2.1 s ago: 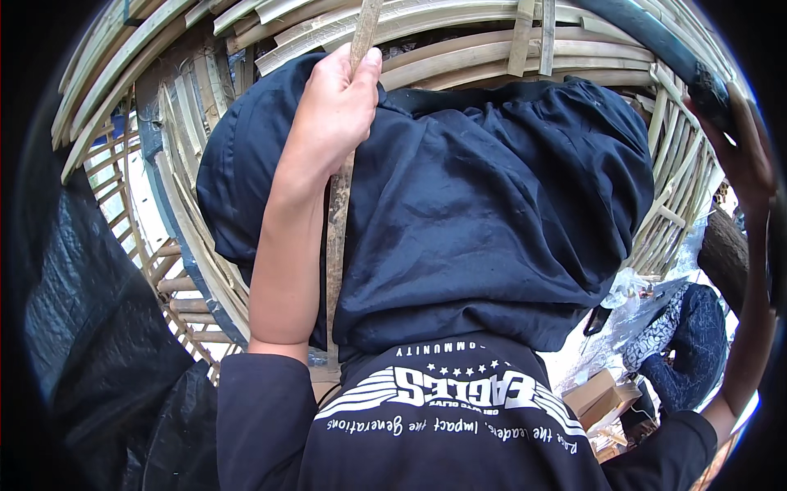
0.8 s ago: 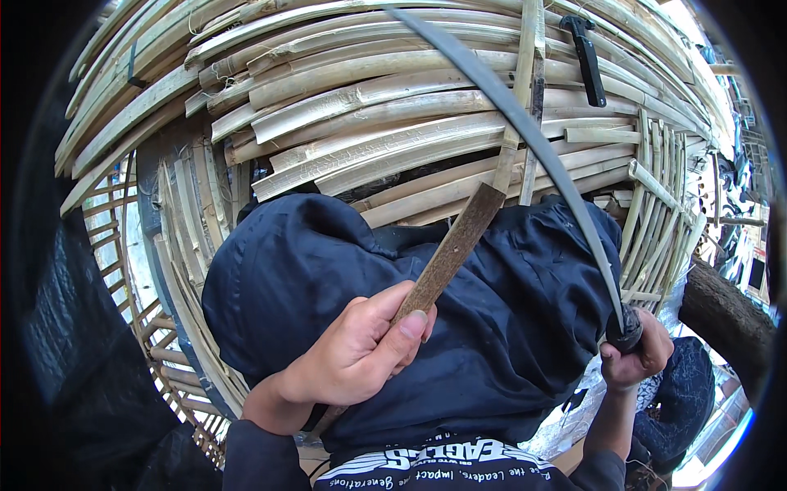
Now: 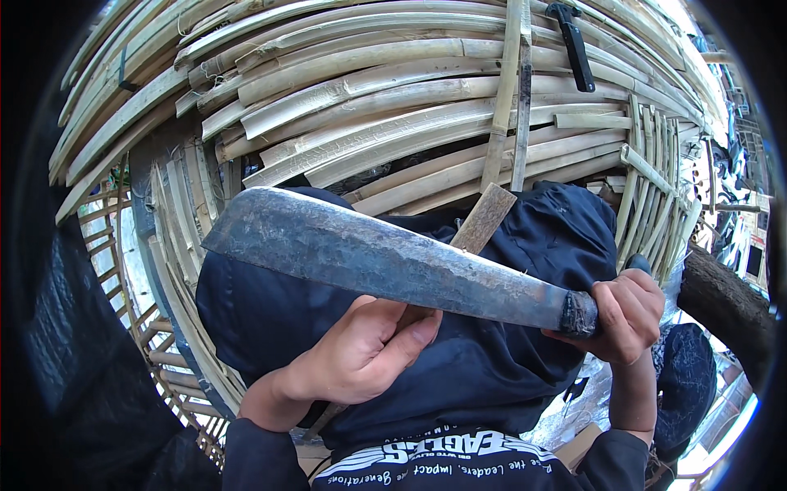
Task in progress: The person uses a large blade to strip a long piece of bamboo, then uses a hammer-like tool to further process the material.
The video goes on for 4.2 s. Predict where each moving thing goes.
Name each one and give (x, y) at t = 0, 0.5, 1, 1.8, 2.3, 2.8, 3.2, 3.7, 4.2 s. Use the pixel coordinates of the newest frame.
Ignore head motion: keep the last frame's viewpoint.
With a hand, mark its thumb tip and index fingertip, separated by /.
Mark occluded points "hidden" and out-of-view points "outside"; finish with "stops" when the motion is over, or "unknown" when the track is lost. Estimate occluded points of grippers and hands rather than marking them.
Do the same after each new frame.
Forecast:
large machete with dark handle: (430, 273) (560, 73) (550, 103) (414, 261) (408, 244) (628, 70) (566, 111) (529, 208) (558, 250)
long flat bamboo strip with a nail: (403, 325) (407, 344) (397, 318) (399, 315) (402, 318) (385, 314) (390, 311) (372, 314) hidden
left hand: (431, 325)/(456, 288) (448, 342)/(441, 344) (424, 306)/(422, 325) (427, 310)/(438, 301) (430, 304)/(432, 315) (415, 304)/(418, 323) (417, 305)/(419, 321) (401, 299)/(406, 306) unknown
right hand: (546, 322)/(594, 286) (609, 189)/(649, 170) (599, 240)/(639, 210) (519, 334)/(567, 290) (521, 292)/(567, 261) (646, 138)/(657, 142) (598, 210)/(616, 206) (629, 346)/(668, 304) (646, 373)/(685, 330)

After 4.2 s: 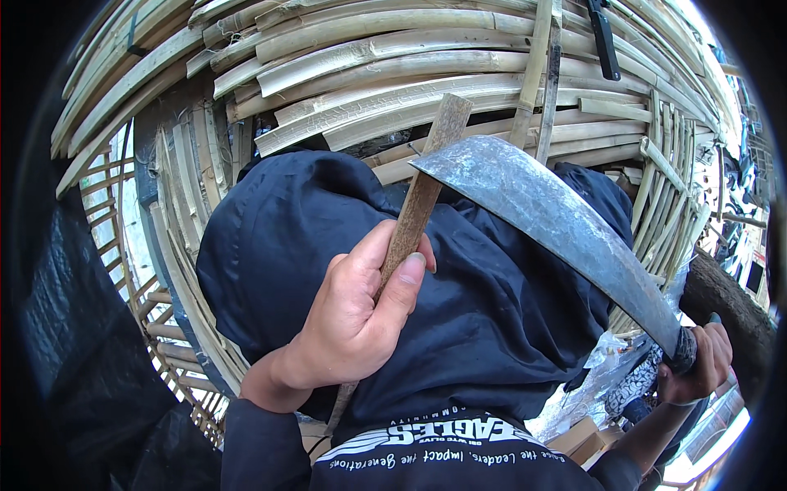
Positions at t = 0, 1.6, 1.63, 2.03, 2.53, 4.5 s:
large machete with dark handle: (578, 233) (593, 247) (593, 248) (592, 249) (592, 251) (621, 262)
right hand: (659, 366)/(696, 327) (666, 373)/(702, 338) (666, 373)/(701, 338) (661, 372)/(698, 338) (659, 370)/(694, 341) (694, 365)/(726, 318)

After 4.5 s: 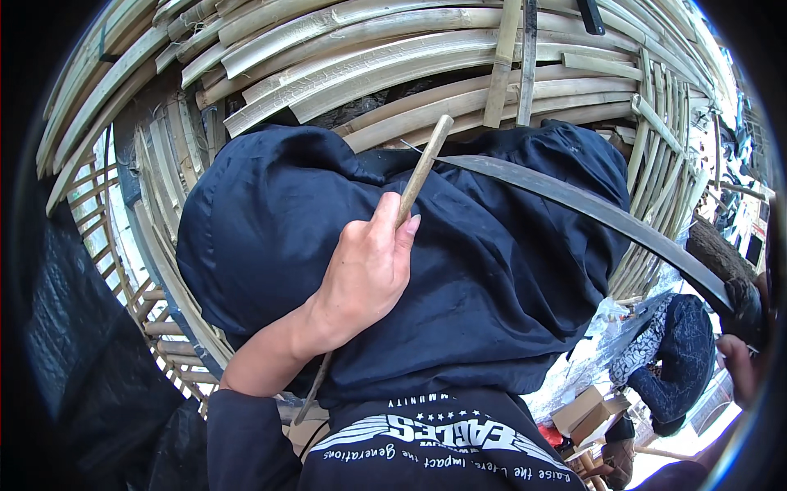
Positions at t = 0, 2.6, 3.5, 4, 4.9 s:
large machete with dark handle: (621, 221) (569, 152) (576, 172) (581, 186) (625, 151)
long flat bamboo strip with a nail: (375, 264) (357, 265) (362, 279) (365, 270) (358, 280)
left hand: (412, 217)/(402, 223) (389, 198)/(378, 210) (400, 209)/(387, 221) (398, 202)/(384, 212) (403, 188)/(388, 205)
right hand: (705, 339)/(738, 287) (681, 259)/(726, 235) unknown

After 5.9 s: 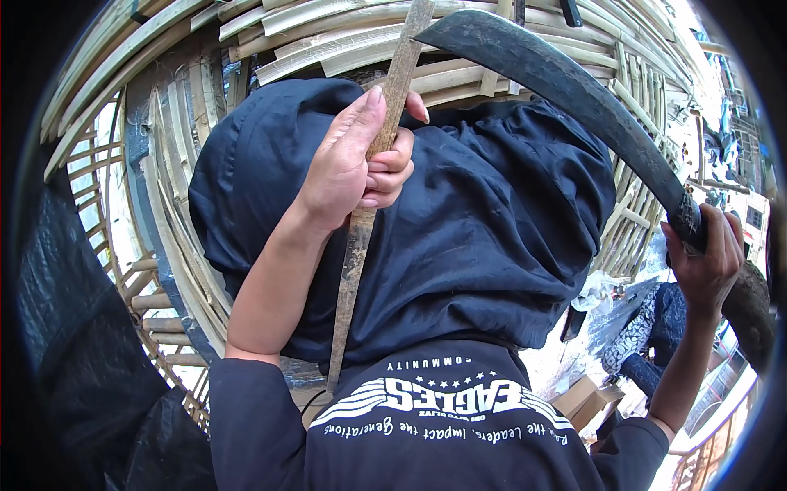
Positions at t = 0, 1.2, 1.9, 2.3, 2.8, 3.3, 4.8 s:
large machete with dark handle: (596, 108) (628, 119) (629, 142) (628, 141) (631, 144) (608, 126) hidden
long flat bamboo strip with a nail: (365, 203) (381, 201) (386, 199) (387, 200) (391, 203) (371, 202) (377, 131)
left hand: (375, 86)/(424, 118) (378, 107)/(438, 151) (388, 108)/(439, 148) (393, 110)/(440, 145) (408, 113)/(446, 143) (410, 110)/(421, 132) (434, 18)/(418, 38)
right hand: (666, 220)/(700, 206) (695, 272)/(711, 252) (714, 304)/(741, 274) (715, 301)/(745, 273) (725, 301)/(752, 270) (710, 251)/(742, 216) unknown

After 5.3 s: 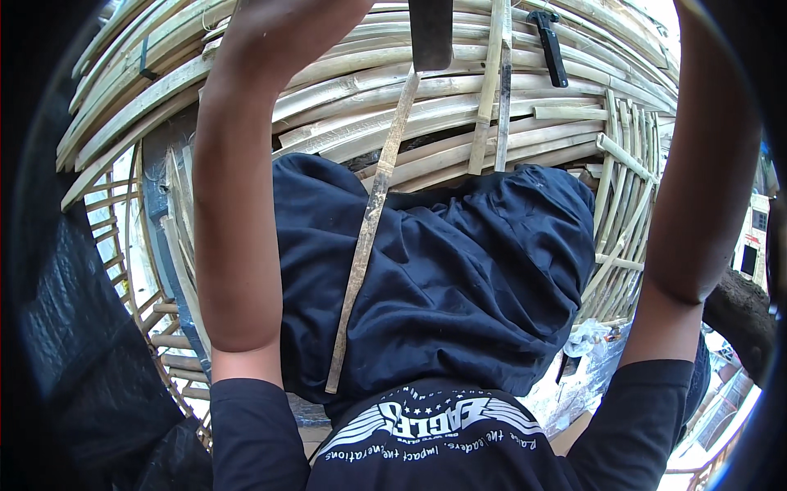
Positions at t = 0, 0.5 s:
large machete with dark handle: (430, 18) outside

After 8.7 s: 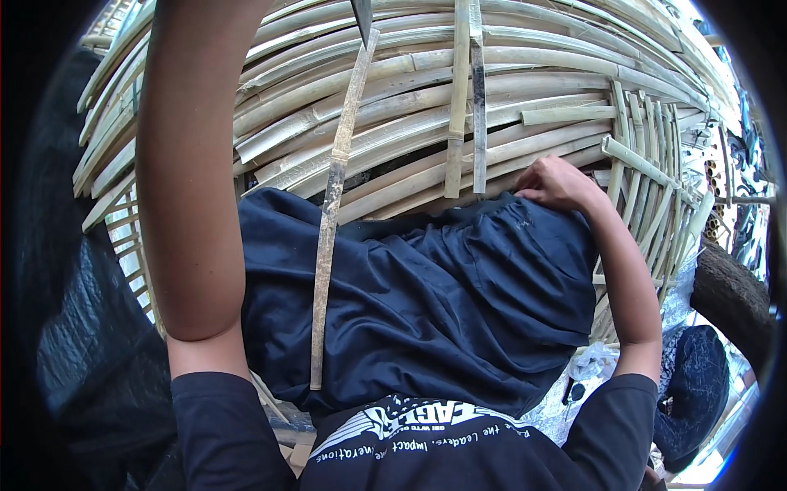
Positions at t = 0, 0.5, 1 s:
right hand: (525, 198)/(522, 190) (508, 216)/(498, 214) (512, 216)/(503, 209)

